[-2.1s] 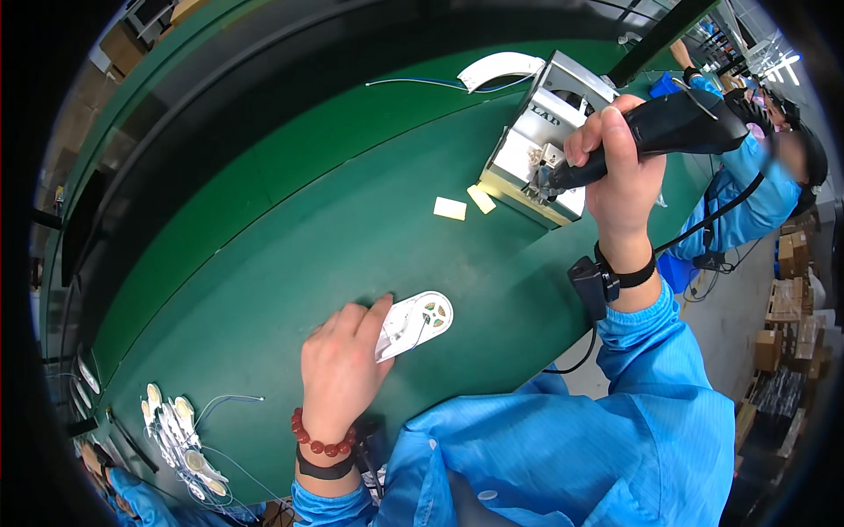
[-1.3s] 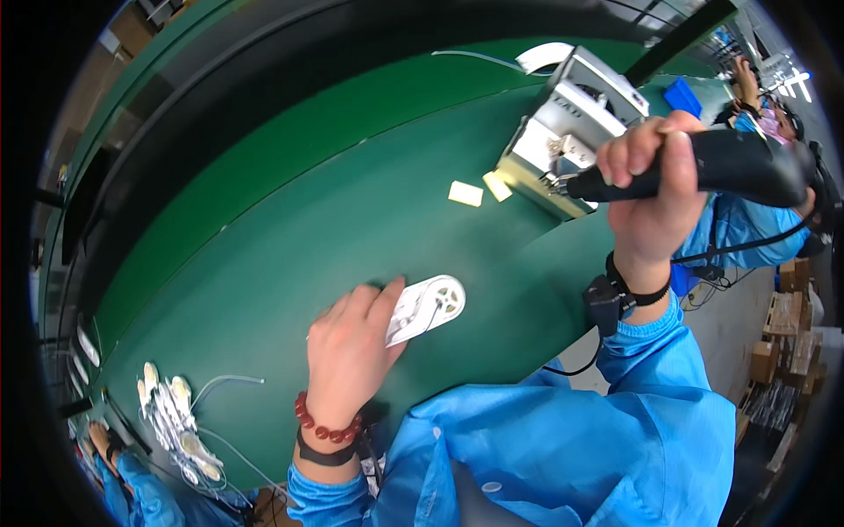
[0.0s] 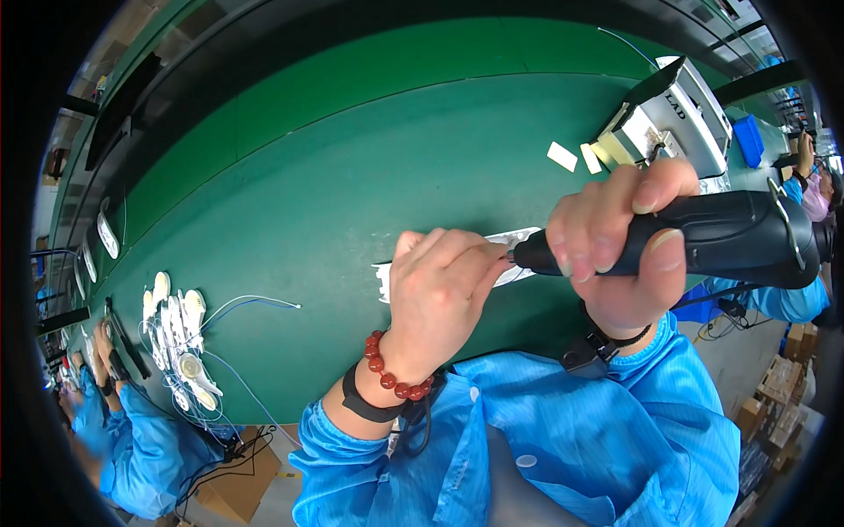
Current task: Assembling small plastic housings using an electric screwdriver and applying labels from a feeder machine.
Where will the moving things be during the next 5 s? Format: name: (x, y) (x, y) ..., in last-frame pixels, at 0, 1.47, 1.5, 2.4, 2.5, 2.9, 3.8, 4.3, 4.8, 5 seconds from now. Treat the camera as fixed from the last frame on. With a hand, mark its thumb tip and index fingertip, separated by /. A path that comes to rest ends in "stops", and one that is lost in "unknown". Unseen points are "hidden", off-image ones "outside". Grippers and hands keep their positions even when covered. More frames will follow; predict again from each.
black electric screwdriver: (686, 240) (657, 187) (656, 185) (770, 180) (764, 174) (757, 173) (761, 174) (759, 176) (757, 166) (748, 155)
left hand: (499, 266)/(495, 258) (508, 291)/(487, 230) (508, 291)/(487, 231) (492, 296)/(486, 225) stops
right hand: (683, 249)/(639, 190) (594, 169)/(598, 179) (591, 168)/(597, 181) (752, 147)/(749, 143) (744, 141)/(742, 139) (732, 138)/(735, 135) (741, 142)/(740, 137) (737, 142)/(740, 138) (743, 135)/(737, 136) (732, 129)/(727, 132)

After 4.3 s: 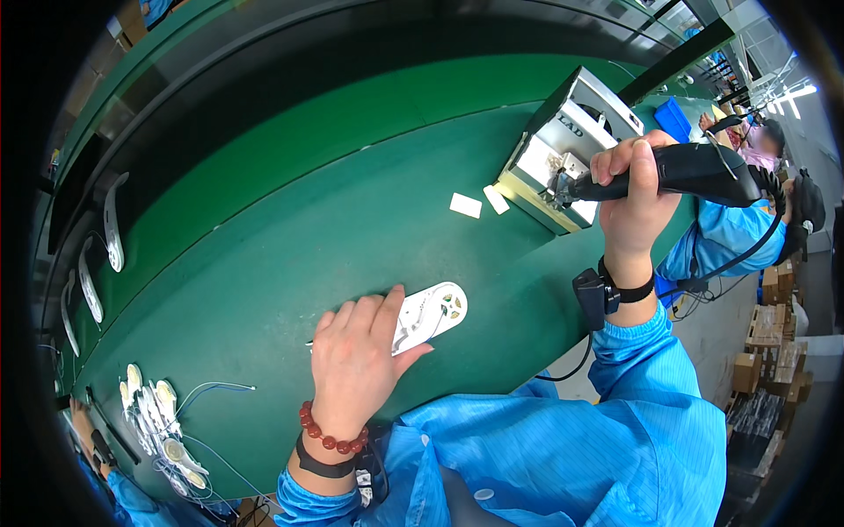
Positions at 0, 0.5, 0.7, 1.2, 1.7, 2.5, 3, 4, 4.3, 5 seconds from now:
black electric screwdriver: (670, 171) (666, 162) (654, 153) (552, 325) (510, 330) (500, 342) (566, 313) (674, 165) (670, 162) (674, 171)
right hand: (638, 144)/(642, 139) (644, 135)/(639, 137) (631, 133)/(628, 137) (552, 340)/(535, 281) (476, 355)/(478, 292) (466, 373)/(467, 312) (559, 331)/(546, 270) (652, 137)/(643, 143) (644, 135)/(636, 143) (649, 144)/(645, 142)

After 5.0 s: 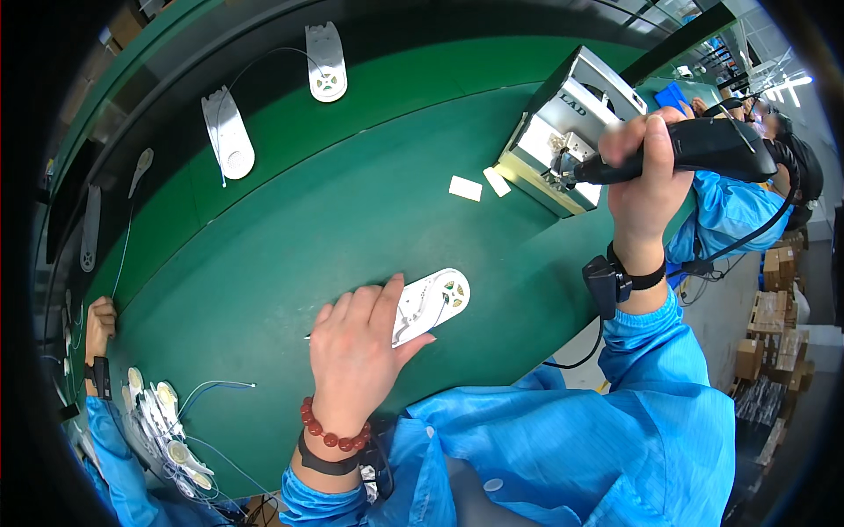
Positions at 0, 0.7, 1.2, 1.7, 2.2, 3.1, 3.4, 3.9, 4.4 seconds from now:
black electric screwdriver: (681, 149) (670, 204) (572, 278) (562, 299) (589, 295) (582, 287) (583, 295) (594, 268) (511, 30)
white curved plastic housing with wire: (228, 136) (228, 136) (228, 136) (228, 136) (228, 136) (228, 136) (228, 136) (228, 136) (476, 23)
left hand: (423, 343)/(395, 281) (442, 341)/(407, 287) (431, 325)/(416, 315) (429, 323)/(418, 322) (433, 340)/(402, 278) (430, 340)/(402, 279) (431, 339)/(406, 279) (435, 337)/(406, 277) (442, 333)/(410, 276)
right hand: (655, 121)/(650, 119) (690, 175)/(671, 147) (616, 263)/(557, 227) (587, 302)/(537, 248) (560, 302)/(555, 244) (519, 310)/(523, 262) (516, 324)/(517, 278) (512, 274)/(518, 264) (485, 39)/(493, 45)

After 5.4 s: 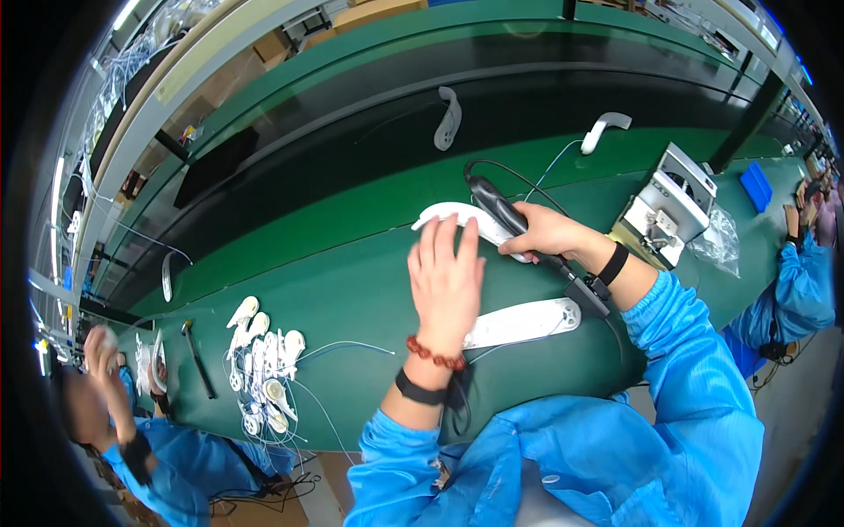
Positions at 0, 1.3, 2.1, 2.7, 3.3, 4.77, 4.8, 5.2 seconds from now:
black electric screwdriver: (514, 221) (481, 256) (534, 96) (494, 130) (542, 122) (733, 236) (731, 231) (718, 215)
white curved plastic housing with wire: (514, 321) (488, 280) (595, 161) stops
white curved plastic housing with wire: (464, 217) (328, 355) (320, 364) stops
white curved plastic housing with wire: (448, 119) (448, 119) (543, 95) (469, 117) (527, 131) (563, 316) (562, 322) (557, 312)
left hand: (480, 260)/(475, 224) (346, 382)/(307, 377) (429, 400)/(423, 393) (422, 391)/(420, 388) (416, 387)/(415, 386) (541, 379)/(540, 325) (542, 384)/(543, 331) (544, 367)/(550, 326)
right hand: (504, 249)/(508, 229) (504, 260)/(485, 242) (539, 111)/(545, 101) (514, 135)/(503, 121) (548, 153)/(550, 128) (725, 218)/(725, 208) (719, 214)/(721, 204) (693, 197)/(695, 197)

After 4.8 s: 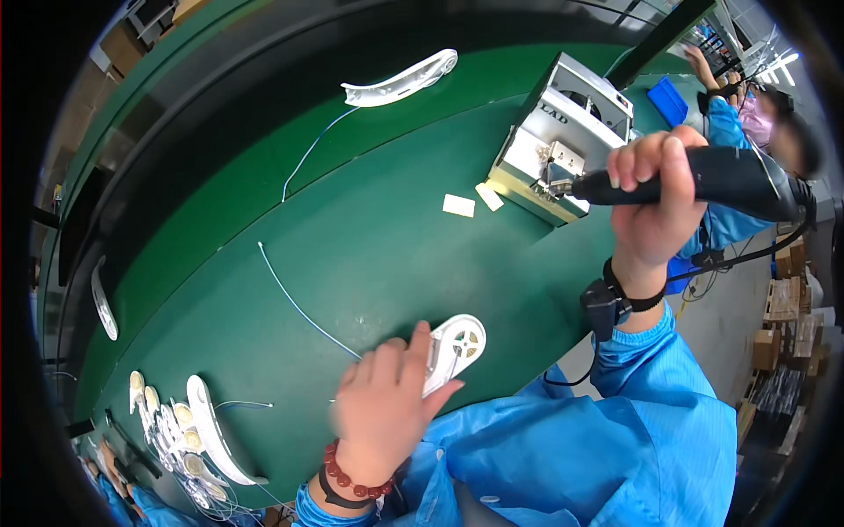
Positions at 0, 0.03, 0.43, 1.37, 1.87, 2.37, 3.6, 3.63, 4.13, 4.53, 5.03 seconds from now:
black electric screwdriver: (692, 178) (690, 171) (666, 146) (636, 144) (563, 281) (541, 261) (549, 287) (554, 281) (559, 256) (554, 277) (556, 281)
white curved plastic housing with wire: (430, 362) (435, 363) (424, 350) (425, 345) (423, 346) (415, 348) (422, 348) stops
left hand: (444, 388)/(420, 329) (448, 392)/(427, 333) (445, 370)/(436, 324) (447, 377)/(428, 314) (447, 369)/(422, 311) (451, 366)/(430, 319) (449, 366)/(422, 317) (452, 370)/(423, 318) (453, 373)/(421, 318) (452, 371)/(421, 317) (446, 369)/(420, 318)
right hand: (679, 152)/(677, 137) (669, 146)/(670, 131) (624, 120)/(625, 121) (592, 123)/(596, 130) (529, 290)/(529, 254) (537, 247)/(517, 236) (523, 289)/(515, 257) (530, 278)/(524, 249) (533, 250)/(526, 228) (507, 277)/(514, 258) (478, 291)/(496, 268)

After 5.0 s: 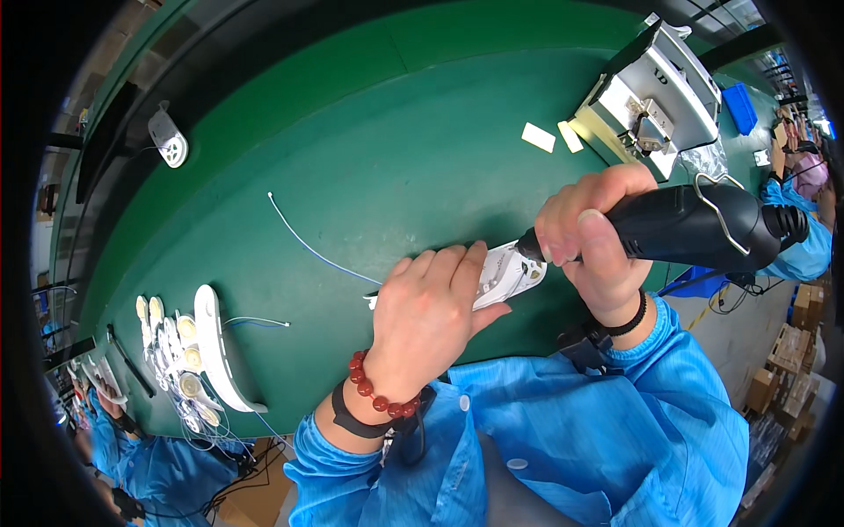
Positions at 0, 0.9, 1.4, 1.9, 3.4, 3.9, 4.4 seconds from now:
black electric screwdriver: (659, 227) (759, 128) (750, 124) (751, 123) (741, 156) (641, 246) (624, 218)
right hand: (576, 218)/(596, 198) (727, 92)/(727, 93) (714, 89)/(717, 88) (717, 89)/(718, 85) (725, 126)/(719, 122) (635, 238)/(626, 204) (600, 213)/(597, 188)

